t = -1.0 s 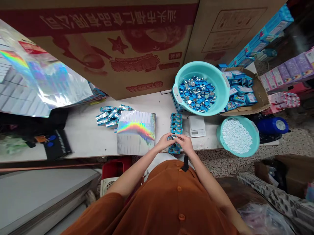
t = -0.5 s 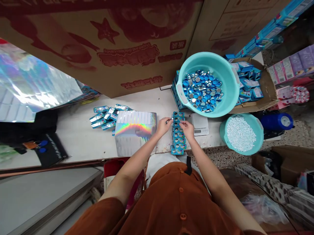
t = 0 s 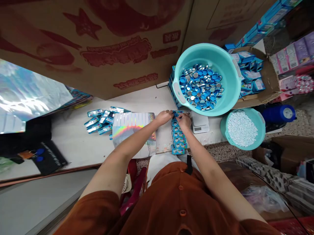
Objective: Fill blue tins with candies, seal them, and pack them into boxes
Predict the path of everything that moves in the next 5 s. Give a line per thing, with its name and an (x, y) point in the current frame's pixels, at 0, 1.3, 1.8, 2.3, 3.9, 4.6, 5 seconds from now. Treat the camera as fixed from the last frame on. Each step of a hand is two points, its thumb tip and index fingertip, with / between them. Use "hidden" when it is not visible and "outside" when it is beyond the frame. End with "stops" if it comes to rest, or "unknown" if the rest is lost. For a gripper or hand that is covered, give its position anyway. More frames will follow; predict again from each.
left hand: (170, 116)/(172, 117) (173, 118)/(175, 116) (176, 113)/(173, 112) (168, 113)/(170, 114) (175, 123)/(173, 123) (175, 123)/(172, 122) unknown
right hand: (177, 117)/(178, 118) (175, 118)/(183, 113) (175, 119)/(180, 115) (181, 118)/(185, 116) (191, 134)/(191, 133) (191, 135)/(191, 134) (189, 136)/(190, 135)

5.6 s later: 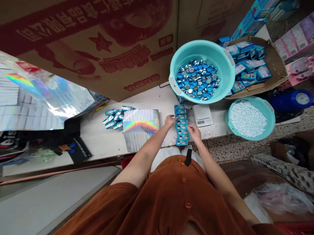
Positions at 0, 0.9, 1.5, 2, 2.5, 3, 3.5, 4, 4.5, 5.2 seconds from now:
left hand: (178, 117)/(174, 116) (181, 131)/(181, 131) (172, 124)/(172, 126) (178, 120)/(175, 120) (179, 119)/(178, 121) (178, 120)/(177, 122) (175, 127)/(176, 125) (179, 127)/(180, 126) (180, 129)/(181, 129) (180, 126)/(177, 125)
right hand: (188, 127)/(188, 127) (179, 135)/(178, 131) (179, 122)/(180, 121) (179, 122)/(185, 114) (178, 122)/(181, 121) (178, 122)/(181, 121) (188, 125)/(189, 123) (193, 132)/(190, 132) (192, 131)/(189, 132) (181, 126)/(183, 122)

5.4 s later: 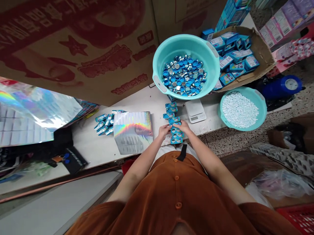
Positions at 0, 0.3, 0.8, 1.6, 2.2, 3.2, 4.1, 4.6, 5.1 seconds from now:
handful of blue and silver caps: hidden hidden hidden hidden (177, 87) (190, 93) (191, 147) (193, 149) (194, 150)
left hand: (173, 125)/(170, 124) (173, 125)/(170, 124) (173, 124)/(170, 124) (160, 116)/(159, 115) (163, 124)/(164, 123) (158, 124)/(159, 121) (173, 130)/(172, 129) (174, 130)/(169, 127) (175, 130)/(171, 128)
right hand: (173, 126)/(176, 123) (172, 126)/(175, 125) (173, 125)/(175, 125) (170, 88)/(173, 84) (172, 89)/(175, 92) (180, 78)/(183, 89) (188, 139)/(189, 142) (192, 146)/(190, 143) (192, 145)/(190, 142)

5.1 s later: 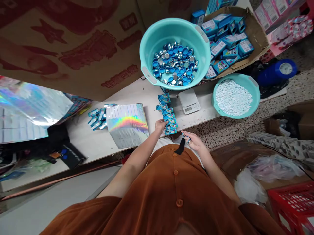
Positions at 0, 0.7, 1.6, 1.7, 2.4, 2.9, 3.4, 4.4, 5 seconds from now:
handful of blue and silver caps: (187, 138) (177, 138) (183, 134) (183, 132) (176, 133) hidden hidden hidden hidden
left hand: (169, 121)/(165, 120) (177, 133)/(174, 136) (169, 133)/(172, 129) (169, 133)/(172, 129) (163, 128)/(165, 126) (167, 132)/(166, 130) (167, 131)/(166, 129) (146, 131)/(144, 129) (142, 115)/(141, 112)
right hand: (184, 134)/(183, 132) (174, 132)/(173, 132) (181, 133)/(180, 133) (181, 133)/(181, 131) (175, 133)/(177, 132) (168, 131)/(170, 129) (167, 131)/(171, 123) (161, 118)/(168, 119) (161, 104)/(162, 103)

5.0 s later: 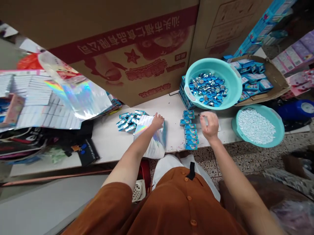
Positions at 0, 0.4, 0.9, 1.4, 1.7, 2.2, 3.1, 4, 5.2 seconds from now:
holographic sticker sheet: (150, 136) (152, 137) (144, 149) (145, 148) (145, 148) (147, 143) (154, 127) stops
left hand: (167, 125)/(167, 122) (163, 133)/(163, 134) (152, 151)/(156, 148) (149, 150)/(152, 152) (150, 150)/(153, 151) (151, 135)/(153, 136) (186, 151)/(184, 150) (185, 147)/(183, 145) (185, 146)/(185, 144)
right hand: (202, 118)/(200, 117) (174, 141)/(174, 135) (157, 151)/(158, 153) (154, 154)/(152, 148) (155, 156)/(152, 150) (160, 158)/(158, 157) (193, 153)/(192, 154) (193, 147)/(192, 148) (192, 146)/(194, 146)

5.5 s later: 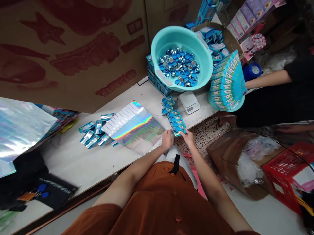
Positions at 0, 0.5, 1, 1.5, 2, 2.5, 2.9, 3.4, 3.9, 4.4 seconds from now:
holographic sticker sheet: (133, 127) (133, 127) (136, 129) (134, 133) (140, 148) (136, 158) (147, 155) (159, 154) (165, 153) (171, 145)
small blue candy tin: (180, 133) (168, 141) (114, 159) (109, 160) stops
left hand: (175, 138)/(174, 132) (165, 145)/(167, 140) (114, 161)/(111, 159) (122, 138)/(111, 129) (155, 140)/(157, 141) (157, 149)/(158, 148) (167, 153)/(162, 150) (178, 153)/(169, 150) (184, 151)/(175, 148) (182, 137)/(175, 135)
right hand: (181, 133)/(181, 133) (183, 132)/(180, 134) (140, 113)/(145, 107) (145, 128)/(148, 129) (162, 144)/(162, 135) (172, 133)/(171, 125) (184, 116)/(186, 108) (185, 118)/(186, 108) (186, 119)/(185, 111) (209, 107)/(205, 104)

